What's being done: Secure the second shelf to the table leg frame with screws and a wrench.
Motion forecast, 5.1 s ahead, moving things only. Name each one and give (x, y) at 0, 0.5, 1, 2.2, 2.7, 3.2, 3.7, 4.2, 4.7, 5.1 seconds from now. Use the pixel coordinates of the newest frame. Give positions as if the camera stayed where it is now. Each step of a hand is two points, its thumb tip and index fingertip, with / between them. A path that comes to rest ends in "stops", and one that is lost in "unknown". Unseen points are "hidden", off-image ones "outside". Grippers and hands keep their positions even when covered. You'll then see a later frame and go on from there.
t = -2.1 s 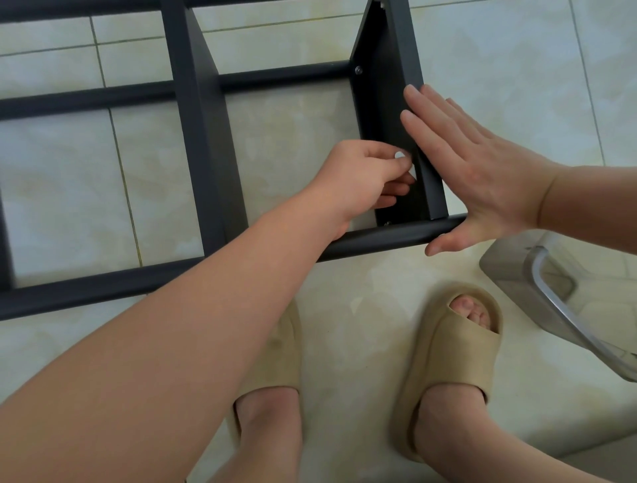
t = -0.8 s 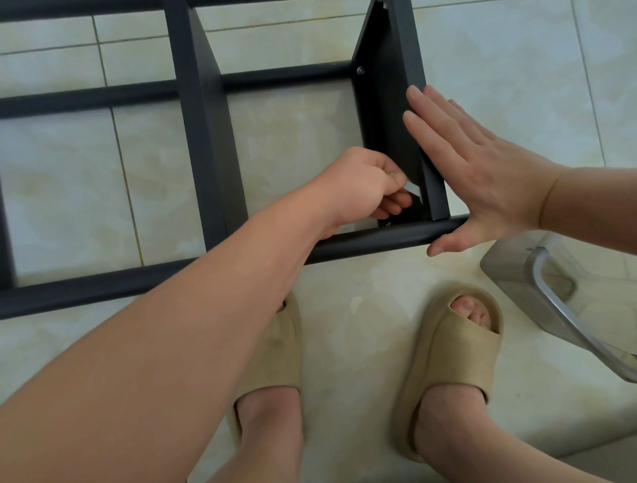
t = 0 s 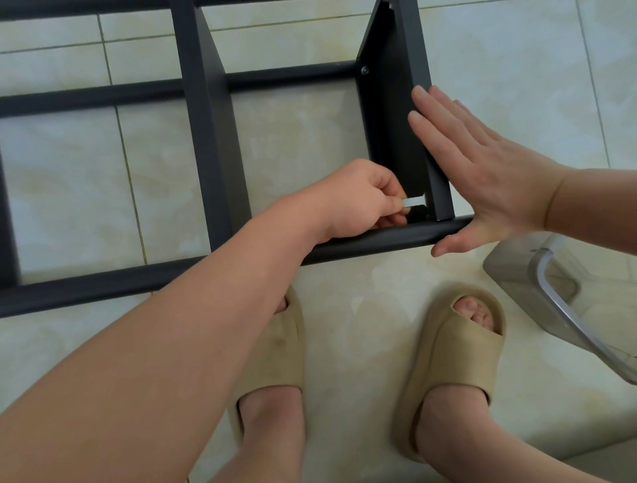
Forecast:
small silver wrench: (412, 201) (417, 209) (416, 192) (418, 180) (415, 183) (413, 189) (414, 198) (418, 208) (413, 194) (410, 189)
left hand: (396, 203)/(403, 212) (407, 219)/(400, 230) (403, 183)/(412, 187) (413, 170)/(412, 174) (402, 176)/(408, 182) (397, 183)/(403, 191) (397, 200)/(403, 210) (412, 217)/(407, 226) (402, 185)/(409, 185) (407, 178)/(405, 170)

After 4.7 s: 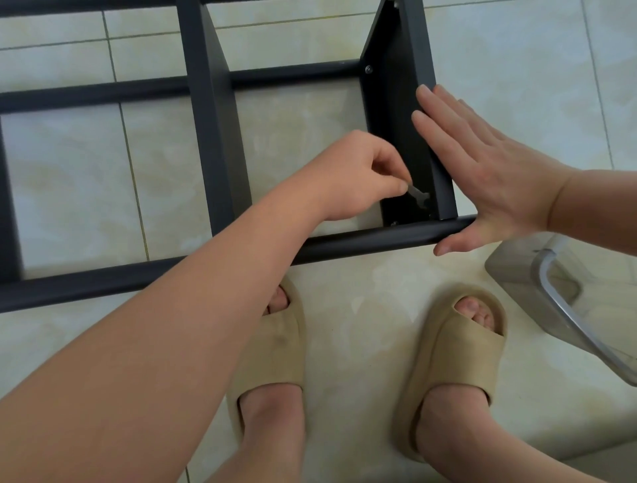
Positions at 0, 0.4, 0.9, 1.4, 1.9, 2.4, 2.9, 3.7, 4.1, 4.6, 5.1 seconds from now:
small silver wrench: (416, 193) (413, 188) (420, 168) (420, 169) (421, 174) (420, 178) (421, 177) (418, 183) (418, 186) (417, 191) (417, 198)
left hand: (405, 185)/(412, 184) (410, 177)/(409, 169) (414, 158)/(412, 158) (416, 160)/(416, 161) (417, 168)/(420, 171) (412, 170)/(416, 174) (411, 170)/(417, 174) (406, 174)/(415, 179) (404, 180)/(412, 184) (397, 188)/(411, 192) (400, 198)/(412, 207)

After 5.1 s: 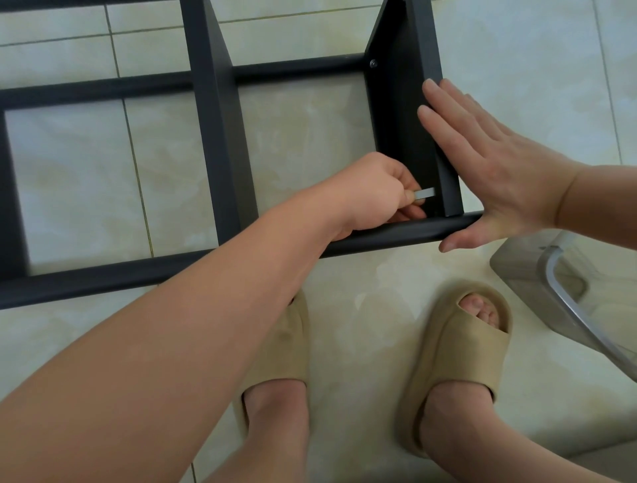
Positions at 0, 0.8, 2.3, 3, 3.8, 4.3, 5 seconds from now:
small silver wrench: (423, 194) (427, 202) outside (480, 372) outside outside outside
black table frame with shelves: (219, 131) (220, 130) (236, 161) (183, 386) outside outside outside
left hand: (405, 195)/(418, 203) (413, 208)/(407, 220) outside (405, 401)/(416, 384) outside outside outside
right hand: (428, 236)/(424, 103) (424, 238)/(420, 106) (475, 43)/outside (544, 475)/(618, 419) outside outside/(636, 442) outside/(617, 420)

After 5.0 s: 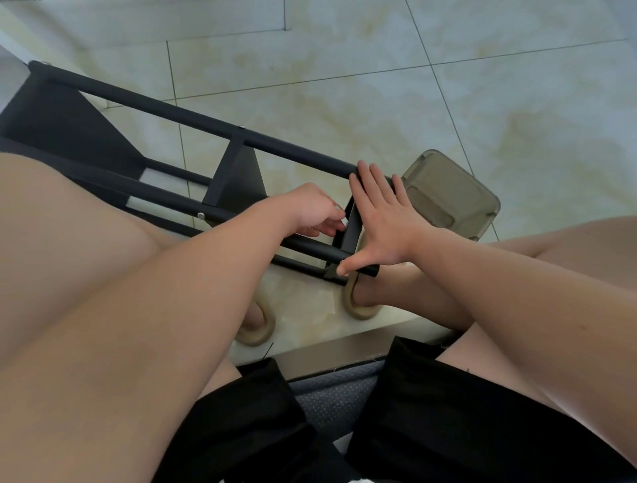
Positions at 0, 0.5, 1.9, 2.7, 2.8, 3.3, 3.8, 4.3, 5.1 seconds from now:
small silver wrench: (343, 220) (344, 217) (342, 221) (342, 225) (342, 225) (340, 228) (337, 233) (336, 237) (328, 234)
left hand: (342, 211)/(342, 214) (344, 206)/(345, 208) (341, 210)/(345, 218) (341, 213)/(342, 221) (340, 214)/(342, 221) (336, 219)/(340, 228) (329, 227)/(333, 236) (326, 234)/(329, 241) (321, 229)/(327, 233)

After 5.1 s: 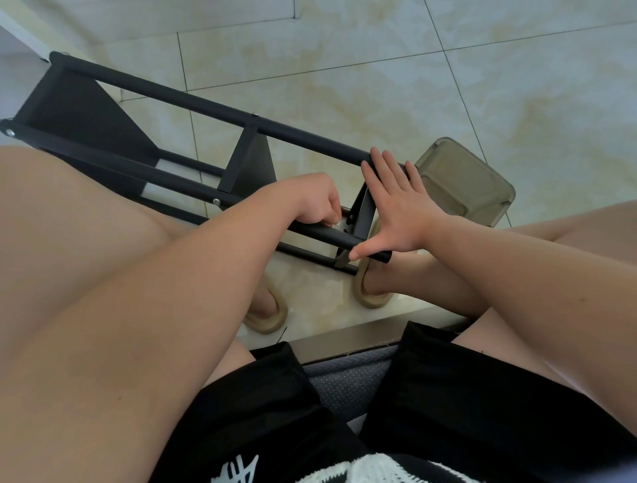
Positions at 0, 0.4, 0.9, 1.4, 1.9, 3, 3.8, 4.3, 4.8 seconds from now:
small silver wrench: (341, 222) (352, 216) (356, 201) (356, 205) (356, 210) (352, 215) (349, 221) (348, 225) (345, 220)
left hand: (334, 217)/(339, 221) (356, 203)/(353, 208) (354, 194)/(354, 196) (357, 197)/(358, 198) (355, 200)/(356, 208) (345, 206)/(349, 217) (339, 220)/(345, 228) (337, 221)/(343, 226) (334, 218)/(338, 224)

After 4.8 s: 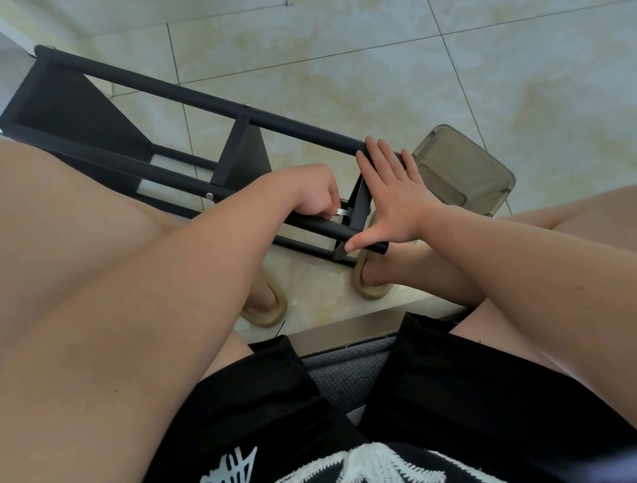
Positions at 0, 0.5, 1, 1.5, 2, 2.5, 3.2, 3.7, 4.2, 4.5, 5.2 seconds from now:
small silver wrench: (341, 212) (350, 205) (353, 190) (354, 198) (351, 202) (348, 206) (345, 210) (345, 215) (345, 218) (340, 215) (348, 203)
left hand: (331, 211)/(335, 216) (352, 192)/(349, 191) (354, 181)/(356, 178) (353, 188)/(355, 191) (347, 193)/(350, 202) (343, 196)/(346, 203) (338, 201)/(342, 212) (334, 212)/(335, 225) (330, 218)/(328, 222) (333, 212)/(339, 215) (349, 188)/(346, 186)

